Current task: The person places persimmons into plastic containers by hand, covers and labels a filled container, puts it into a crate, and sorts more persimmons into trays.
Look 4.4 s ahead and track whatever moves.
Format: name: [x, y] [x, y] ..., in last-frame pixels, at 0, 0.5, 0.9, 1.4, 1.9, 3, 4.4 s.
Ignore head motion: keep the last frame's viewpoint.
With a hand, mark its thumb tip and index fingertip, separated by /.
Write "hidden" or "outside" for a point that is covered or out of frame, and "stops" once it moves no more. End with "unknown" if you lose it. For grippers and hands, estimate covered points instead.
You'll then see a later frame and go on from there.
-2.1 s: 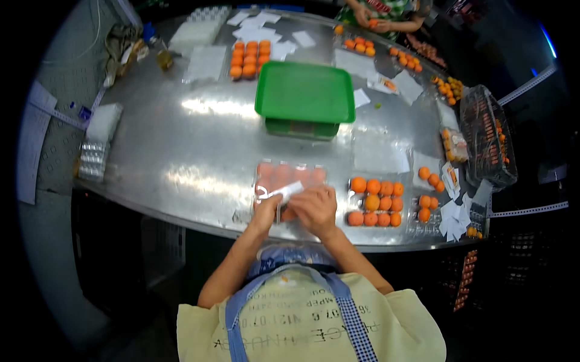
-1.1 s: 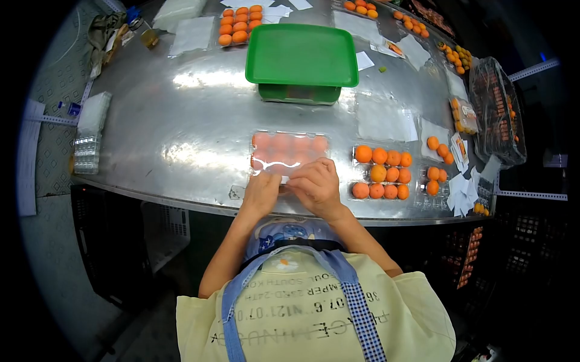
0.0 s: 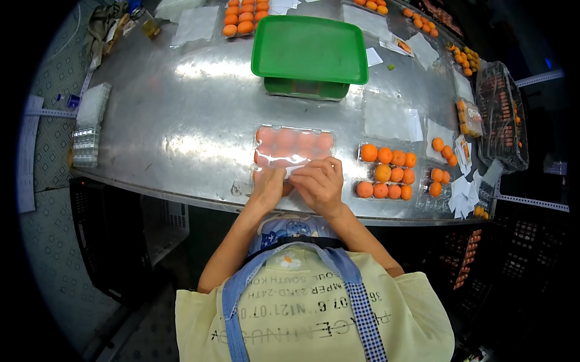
filled clear persimmon container: [294, 153] [294, 153] [294, 153] [294, 153] [293, 153] [268, 182] [86, 203]
printed fruit label sticker: [288, 184] [295, 184] [293, 167] [291, 165] [292, 155] [270, 180] hidden
white label backing paper: [291, 172] [221, 148] [176, 126] stops
left hand: [281, 165]/[287, 184] [193, 140]/[205, 139] [263, 155]/[254, 148] [275, 162]/[269, 168] [276, 155]/[269, 157] [209, 210]/[224, 182] [85, 214]/[81, 207]
right hand: [296, 181]/[297, 177] [318, 187]/[322, 184] [312, 166]/[317, 164] [312, 163]/[316, 160] [312, 154]/[316, 152] [302, 163]/[301, 140] [168, 201]/[159, 186]

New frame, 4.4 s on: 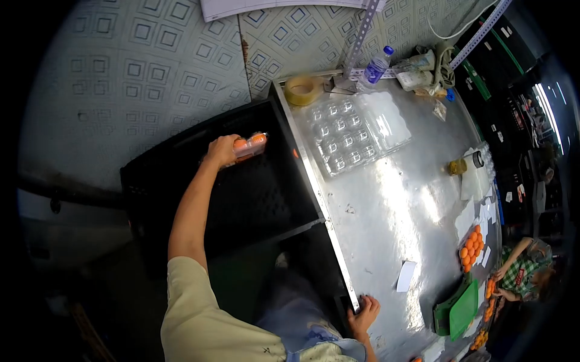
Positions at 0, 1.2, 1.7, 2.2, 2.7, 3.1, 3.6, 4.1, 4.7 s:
left hand: [235, 155]/[241, 140] [218, 153]/[210, 137] [281, 242]/[278, 229] [374, 330]/[381, 324] [402, 361]/[404, 357] [405, 361]/[408, 356] outside/[403, 361] [407, 361]/[410, 357] outside
right hand: [353, 309]/[364, 298] [354, 308]/[365, 298] [370, 337]/[382, 331] outside outside outside outside outside outside

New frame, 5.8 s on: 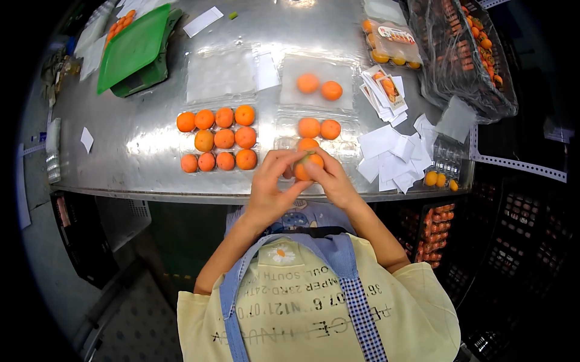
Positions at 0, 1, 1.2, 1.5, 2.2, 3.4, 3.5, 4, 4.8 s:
orange persimmon with green calyx: [309, 167] [289, 157] [292, 161] [295, 166] [298, 166] [351, 132] [351, 131] stops
reddish-orange persimmon: [330, 129] [330, 129] [330, 129] [330, 129] [330, 129] [330, 129] [330, 129] [327, 132] [303, 150]
left hand: [307, 183]/[304, 152] [279, 157]/[286, 148] [280, 157]/[287, 146] [281, 158]/[291, 149] [287, 164]/[294, 149] [283, 183]/[281, 179] [282, 184]/[279, 182] [279, 184]/[278, 180] [306, 167]/[296, 133]
right hand: [310, 159]/[298, 157] [298, 176]/[300, 144] [296, 182]/[297, 145] [297, 187]/[299, 147] [298, 187]/[301, 150] [353, 143]/[354, 122] [352, 144]/[354, 122] [328, 142]/[329, 122] [320, 164]/[316, 127]

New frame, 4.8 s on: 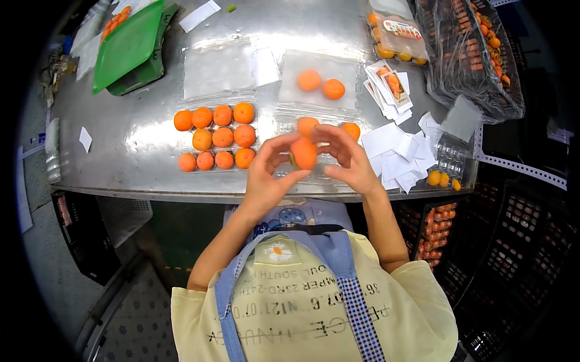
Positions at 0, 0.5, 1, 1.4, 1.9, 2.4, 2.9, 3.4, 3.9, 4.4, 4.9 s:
orange persimmon with green calyx: [350, 132] [350, 132] [350, 132] [350, 132] [350, 133] [356, 86] [351, 79] [281, 75] [221, 80] stops
reddish-orange persimmon: [304, 153] [303, 154] [302, 154] [291, 161] [287, 162] [276, 163] [269, 158] [249, 160] [247, 135] [240, 138] hidden
orange persimmon: [333, 89] [333, 89] [333, 89] [333, 89] [333, 89] [333, 89] [333, 71] [207, 86] [203, 82] stops
orange persimmon: [309, 81] [309, 81] [309, 81] [309, 81] [309, 81] [309, 81] [309, 81] [309, 81] [315, 80] [235, 65] [236, 66]
left hand: [307, 172]/[296, 136] [303, 175]/[297, 137] [306, 171]/[300, 137] [281, 146]/[299, 142] [274, 140]/[297, 146] [269, 140]/[287, 147] [261, 138]/[279, 144] [251, 135]/[262, 145] [253, 110]/[263, 114] [251, 116]/[256, 116] [285, 91]/[274, 90]
right hand: [320, 170]/[318, 129] [305, 175]/[307, 136] [306, 173]/[309, 139] [345, 145]/[350, 120] [353, 145]/[354, 123] [346, 75]/[345, 71] [326, 80]/[335, 66] [207, 97]/[209, 76] [306, 83]/[315, 64] [241, 67]/[242, 45] [352, 170]/[359, 167]

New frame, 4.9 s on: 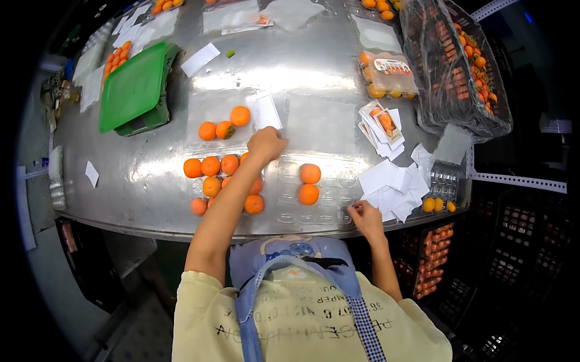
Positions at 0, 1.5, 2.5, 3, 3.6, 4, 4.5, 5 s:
open clear clamshell container: [321, 158] [114, 180] [119, 183] stops
reddish-orange persimmon: hidden [112, 215] [117, 214] [130, 196] [128, 181] [131, 182] hidden hidden
orange persimmon: [308, 194] [123, 197] [121, 195] [121, 195] [121, 195] [121, 195] [121, 196] [109, 205]
left hand: [286, 141]/[276, 139] [105, 203]/[108, 205] [88, 218]/[102, 203] [119, 217]/[109, 210] [120, 214]/[112, 207] [119, 214]/[112, 206] [119, 215]/[111, 208] [101, 214]/[103, 205]
right hand: [351, 208]/[357, 204] [131, 160]/[135, 154] [115, 227]/[111, 205] [126, 206]/[125, 187] [127, 189]/[121, 176] [128, 191]/[125, 177] [118, 205]/[114, 189] [108, 215]/[99, 199]

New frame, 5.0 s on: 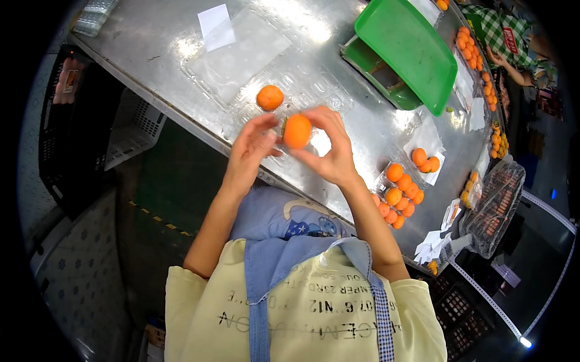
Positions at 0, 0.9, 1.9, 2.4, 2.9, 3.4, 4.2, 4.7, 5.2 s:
orange persimmon: [297, 131] [309, 156] [275, 149] [288, 158] [287, 159] [288, 161] [307, 145] [313, 150] [309, 152]
left hand: [277, 137]/[273, 116] [311, 182]/[305, 135] [252, 129]/[296, 137] [269, 134]/[307, 151] [263, 129]/[298, 146] [269, 133]/[299, 146] [279, 141]/[301, 129] [294, 142]/[305, 132] [300, 146]/[307, 137]
right hand: [294, 149]/[304, 116] [313, 174]/[311, 141] [317, 177]/[325, 147] [296, 177]/[307, 144] [304, 185]/[311, 159] [307, 176]/[310, 156] [301, 167]/[324, 133] [309, 166]/[327, 136] [305, 169]/[324, 138]

